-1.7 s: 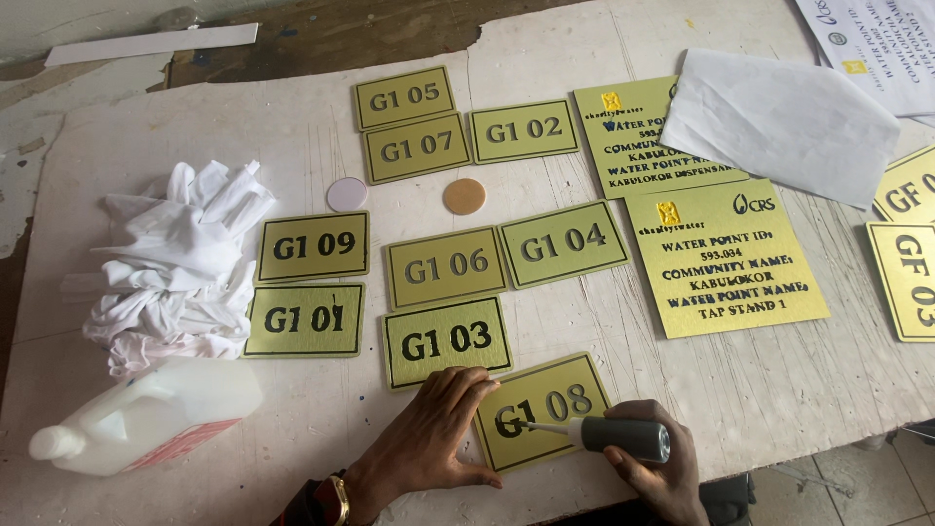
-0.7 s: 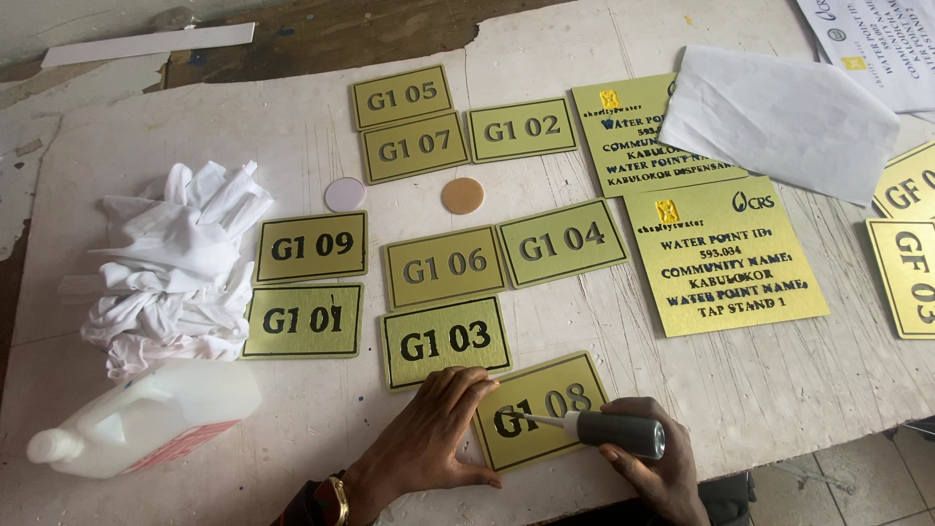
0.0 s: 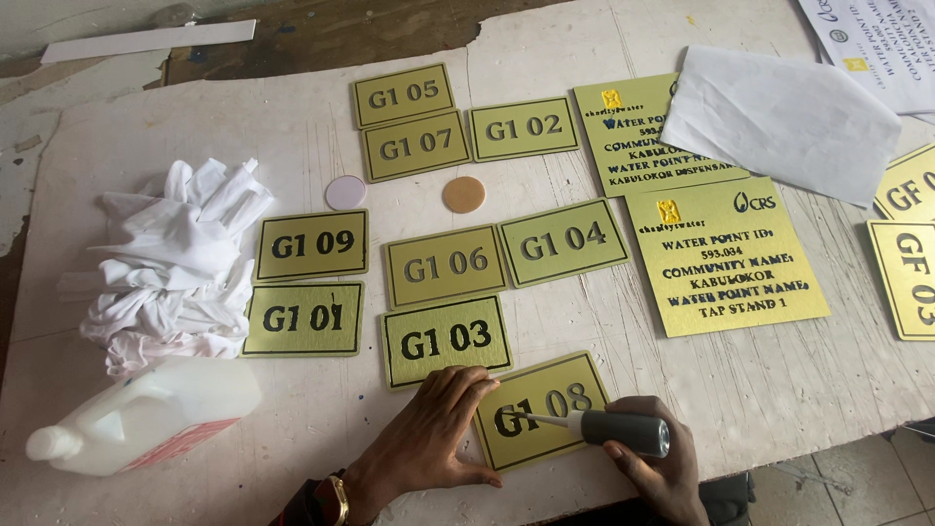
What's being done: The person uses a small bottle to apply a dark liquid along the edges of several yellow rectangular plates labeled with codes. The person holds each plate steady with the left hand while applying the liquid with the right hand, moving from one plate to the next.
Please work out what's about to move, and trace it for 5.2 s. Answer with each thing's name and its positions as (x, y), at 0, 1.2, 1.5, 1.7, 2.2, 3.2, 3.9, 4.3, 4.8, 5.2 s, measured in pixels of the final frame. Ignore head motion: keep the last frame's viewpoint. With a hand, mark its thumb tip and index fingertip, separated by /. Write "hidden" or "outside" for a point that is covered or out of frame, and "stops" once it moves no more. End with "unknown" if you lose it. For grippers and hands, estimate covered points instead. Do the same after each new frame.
small squeeze bottle of dark liquid with a white nozzle: (619, 431) (629, 426) (627, 426) (632, 426) (634, 426) (629, 454) (626, 454) (625, 453) (625, 447) (667, 440)
right hand: (607, 441)/(613, 414) (617, 429)/(621, 411) (616, 429)/(620, 412) (619, 428)/(623, 412) (622, 430)/(627, 412) (612, 466)/(627, 432) (609, 466)/(624, 431) (607, 463)/(623, 429) (605, 458)/(619, 426) (660, 437)/(657, 420)

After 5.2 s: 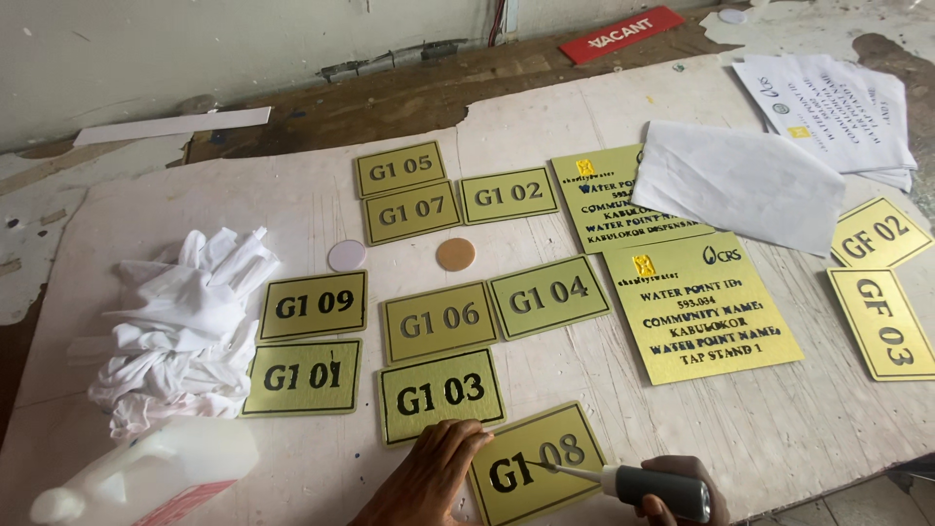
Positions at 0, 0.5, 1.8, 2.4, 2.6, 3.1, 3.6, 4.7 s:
small squeeze bottle of dark liquid with a white nozzle: (656, 489) (667, 479) (653, 449) (663, 455) (658, 453) (633, 412) (558, 362) (578, 356)
left hand: outside/(493, 437) outside/(494, 435) (490, 513)/(468, 428) (503, 525)/(471, 427) outside/(470, 429) outside/(472, 429) outside/(475, 433) outside/(483, 436)
right hand: (647, 486)/(646, 469) (655, 474)/(656, 463) (644, 448)/(646, 443) (658, 452)/(654, 449) (652, 453)/(650, 443) (618, 416)/(623, 410) (547, 372)/(545, 355) (566, 357)/(568, 352)

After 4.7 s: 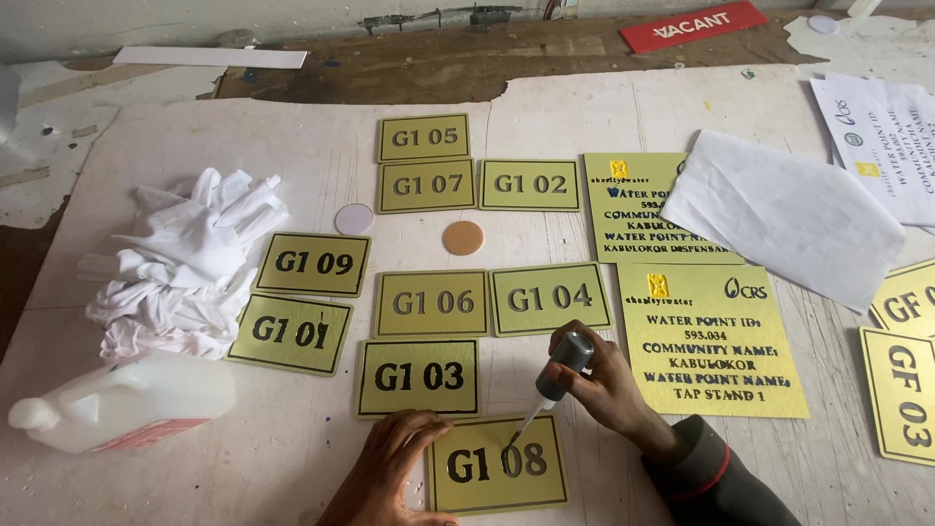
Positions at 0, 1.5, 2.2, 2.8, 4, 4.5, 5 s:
small squeeze bottle of dark liquid with a white nozzle: (562, 368) (555, 386) (559, 386) (560, 385) (559, 380) (562, 372) (561, 370)
left hand: (460, 525)/(451, 427) outside/(450, 423) (462, 524)/(450, 426) (461, 523)/(451, 424) (447, 501)/(445, 416) stops
right hand: (548, 367)/(554, 361) (542, 386)/(548, 376) (543, 385)/(550, 377) (545, 384)/(550, 373) (544, 376)/(552, 371) (546, 368)/(554, 366) (547, 364)/(555, 364)

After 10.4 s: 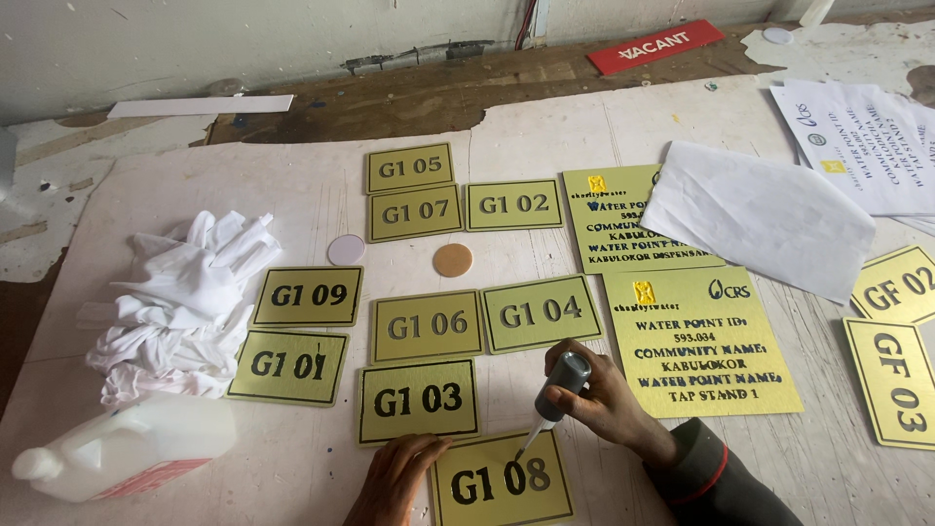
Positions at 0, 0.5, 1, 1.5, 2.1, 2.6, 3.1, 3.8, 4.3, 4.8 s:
small squeeze bottle of dark liquid with a white nozzle: (562, 387) (561, 389) (557, 392) (558, 399) (567, 382) (567, 379) stops
right hand: (546, 388)/(551, 378) (545, 391)/(550, 380) (542, 394)/(545, 383) (542, 399)/(548, 390) (553, 381)/(557, 373) (556, 379)/(557, 371) (559, 367)/(564, 366) stops

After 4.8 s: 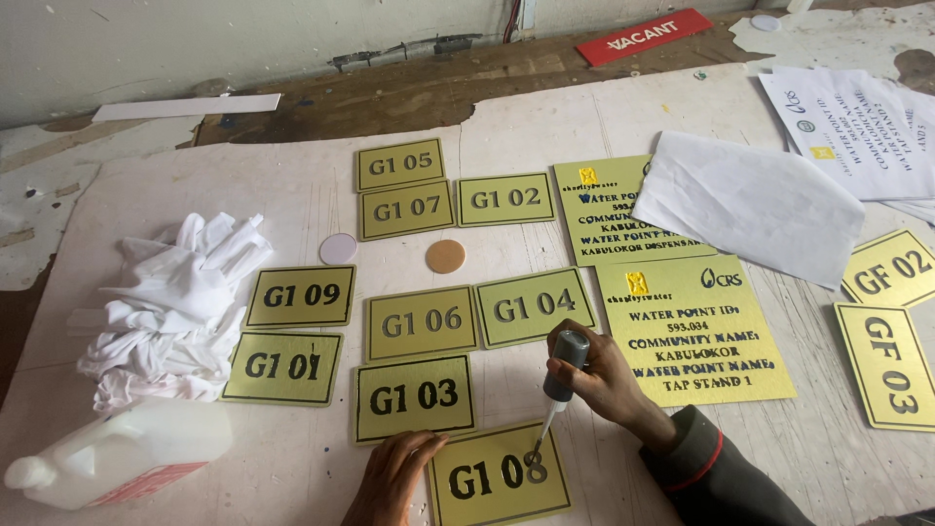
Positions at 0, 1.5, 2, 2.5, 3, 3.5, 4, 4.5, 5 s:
left hand: outside/(445, 437) outside/(445, 436) outside/(446, 436) outside/(445, 435) (456, 523)/(446, 435) outside/(446, 436) outside/(446, 436) (456, 522)/(445, 436) outside/(445, 437)

